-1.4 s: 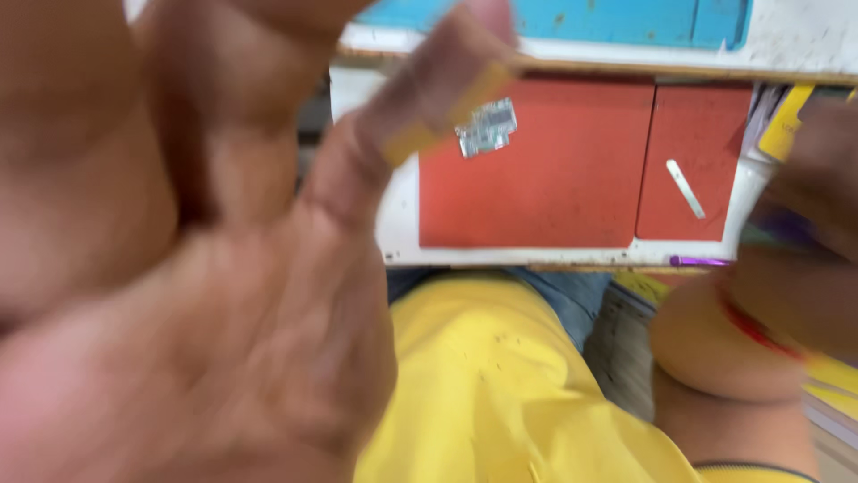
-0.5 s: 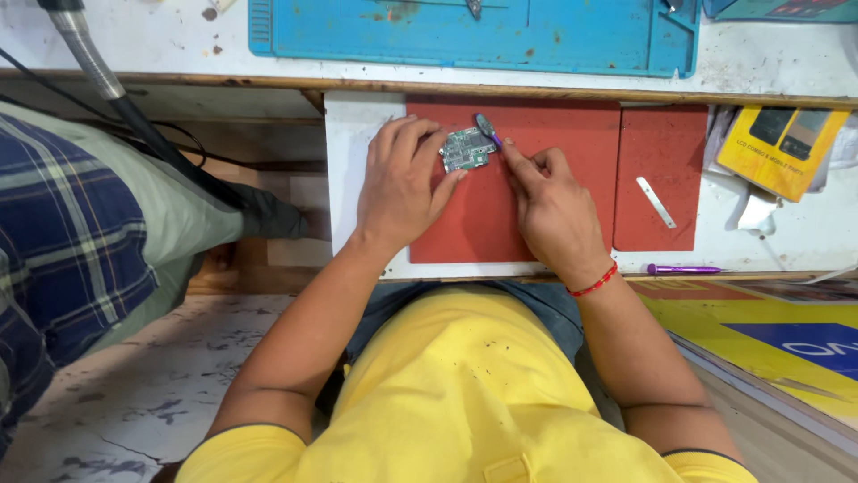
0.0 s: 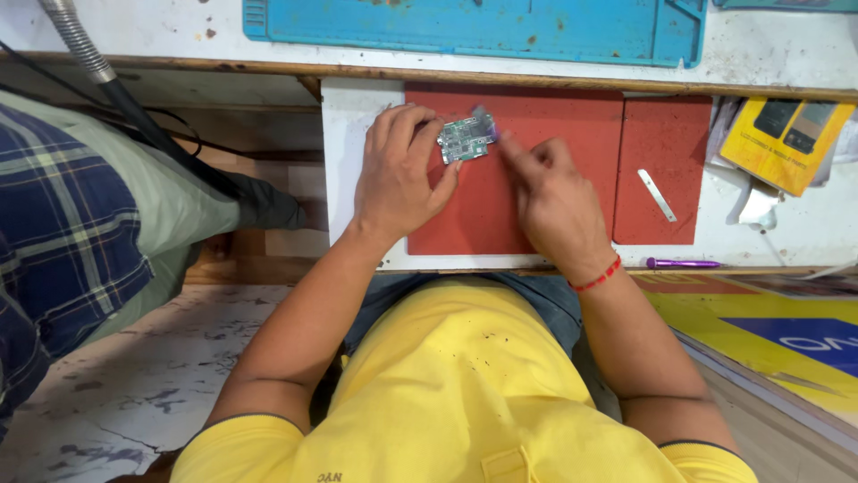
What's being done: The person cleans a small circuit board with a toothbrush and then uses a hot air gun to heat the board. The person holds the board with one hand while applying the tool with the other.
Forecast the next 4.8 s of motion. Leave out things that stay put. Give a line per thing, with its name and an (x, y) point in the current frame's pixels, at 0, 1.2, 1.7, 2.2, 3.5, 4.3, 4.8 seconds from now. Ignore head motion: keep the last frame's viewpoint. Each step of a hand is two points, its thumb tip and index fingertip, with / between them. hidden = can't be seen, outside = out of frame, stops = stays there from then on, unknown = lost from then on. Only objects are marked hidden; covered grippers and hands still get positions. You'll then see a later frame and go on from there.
small green circuit board: (465, 138) (469, 137) (468, 137) (473, 153) (459, 159) (465, 154) (466, 154)
purple and teal toothbrush: (499, 137) (505, 128) (500, 134) (504, 144) (487, 163) (457, 162) (486, 155)
left hand: (455, 166)/(441, 121) (459, 166)/(442, 124) (456, 166)/(440, 126) (461, 181)/(443, 144) (445, 186)/(424, 150) (452, 185)/(426, 155) (454, 183)/(429, 149)
right hand: (512, 181)/(494, 145) (511, 175)/(497, 143) (513, 182)/(493, 146) (513, 193)/(496, 157) (508, 204)/(487, 169) (497, 203)/(468, 168) (509, 197)/(487, 161)

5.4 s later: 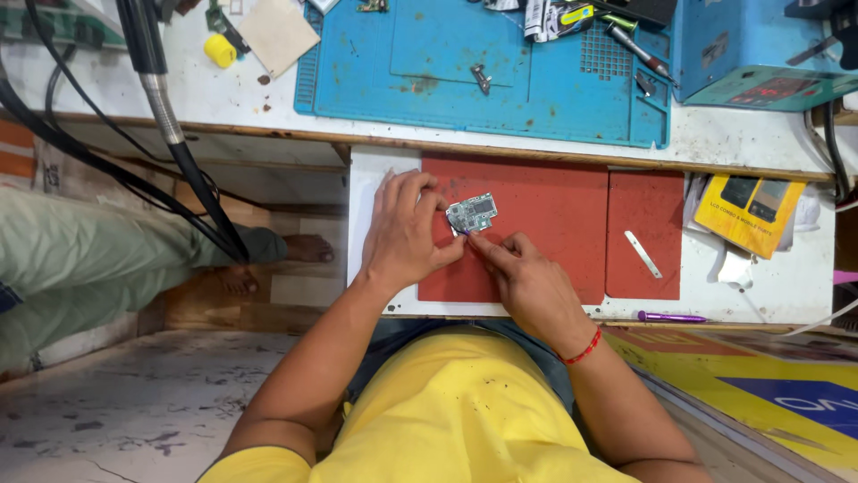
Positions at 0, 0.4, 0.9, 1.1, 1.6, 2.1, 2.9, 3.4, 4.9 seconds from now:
purple and teal toothbrush: (468, 235) (495, 208) (497, 205) (491, 213) (489, 215) (497, 209) (505, 207) (496, 210) (478, 223)

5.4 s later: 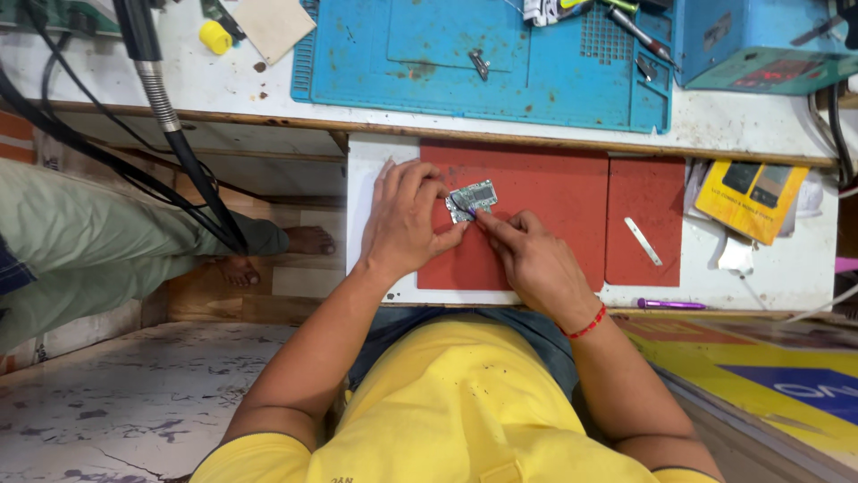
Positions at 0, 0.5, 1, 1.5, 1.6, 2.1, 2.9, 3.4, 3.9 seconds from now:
purple and teal toothbrush: (473, 213) (468, 217) (486, 205) (479, 209) (489, 201) (478, 206) (496, 195) (480, 209) (484, 204)

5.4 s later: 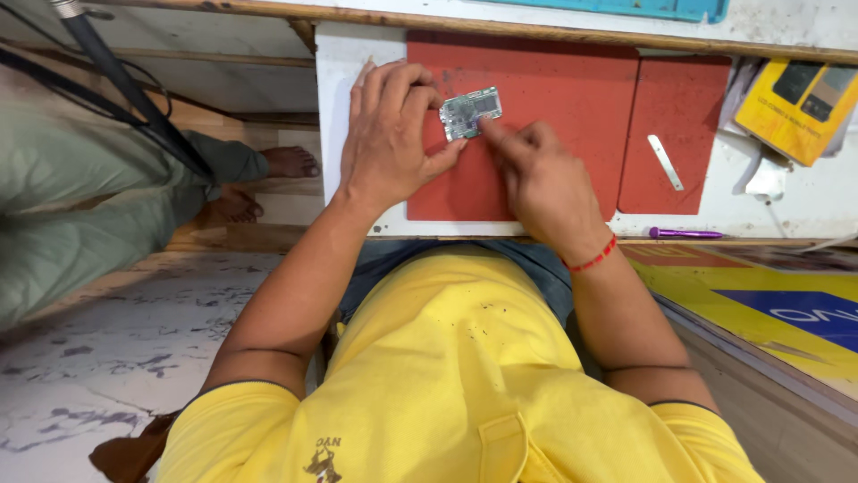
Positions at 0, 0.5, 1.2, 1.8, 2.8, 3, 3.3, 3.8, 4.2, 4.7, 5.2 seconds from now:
purple and teal toothbrush: (479, 122) (472, 134) (477, 129) (478, 123) (497, 108) (483, 123) (500, 106) (476, 131) (494, 107) (506, 103) (507, 101)

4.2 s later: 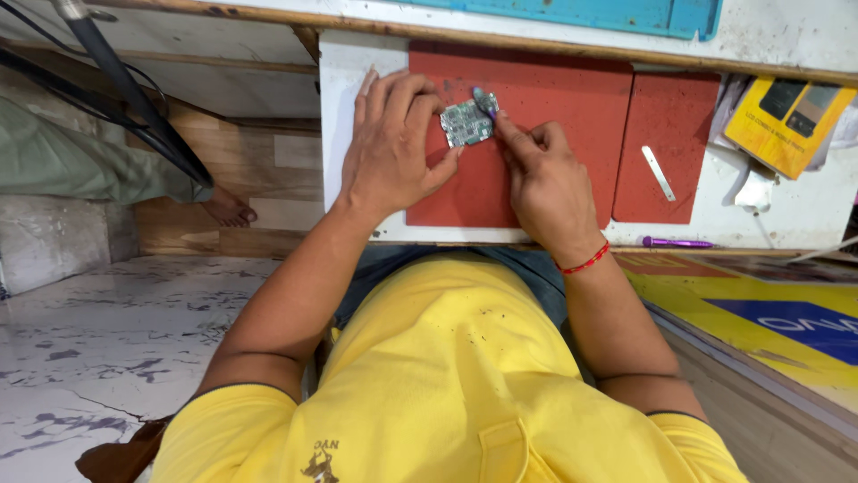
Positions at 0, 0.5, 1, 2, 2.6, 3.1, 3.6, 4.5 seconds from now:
purple and teal toothbrush: (493, 118) (505, 114) (507, 112) (499, 131) (578, 129) (586, 134) stops
black hot air gun with hose: (67, 8) (67, 8) (67, 8) hidden outside outside (480, 143) (363, 156)
left hand: (455, 153)/(438, 107) (458, 154)/(440, 108) (457, 154)/(439, 110) (459, 153)/(442, 106) outside outside (452, 226)/(425, 208) (409, 146)/(407, 121)
right hand: (501, 162)/(486, 128) (513, 164)/(494, 129) (513, 163)/(496, 128) (521, 163)/(508, 129) (576, 138)/(580, 124) (557, 145)/(591, 110) (509, 139)/(520, 119) (512, 142)/(502, 97)

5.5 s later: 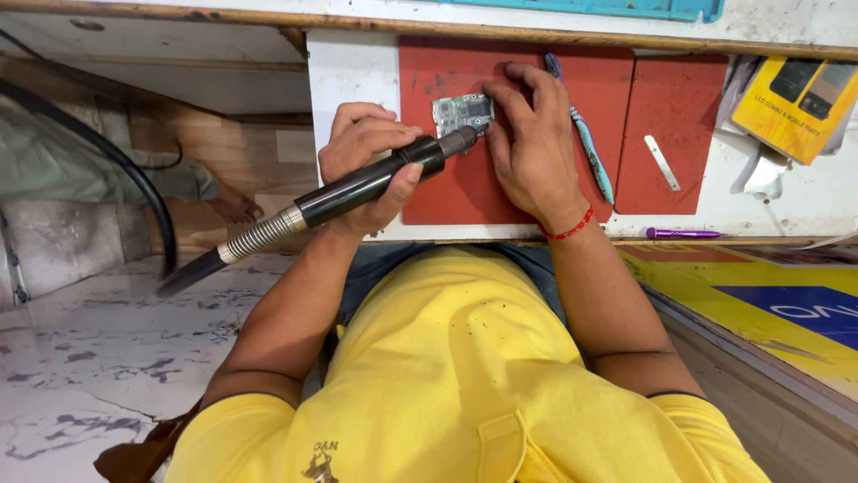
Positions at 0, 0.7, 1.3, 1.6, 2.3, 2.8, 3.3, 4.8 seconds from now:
black hot air gun with hose: (375, 180) (373, 175) (377, 160) (381, 171) (374, 172) (376, 163) (372, 161) (370, 156)
left hand: (413, 160)/(404, 136) (418, 159)/(410, 141) (427, 151)/(414, 119) (424, 152)/(411, 123) (411, 150)/(404, 132) (413, 142)/(402, 119) (419, 150)/(407, 128) (412, 148)/(401, 115)
right hand: (495, 128)/(488, 87) (491, 124)/(489, 86) (490, 127)/(488, 87) (491, 125)/(489, 86) (496, 114)/(492, 75) (497, 121)/(491, 83) (501, 119)/(495, 83) outside

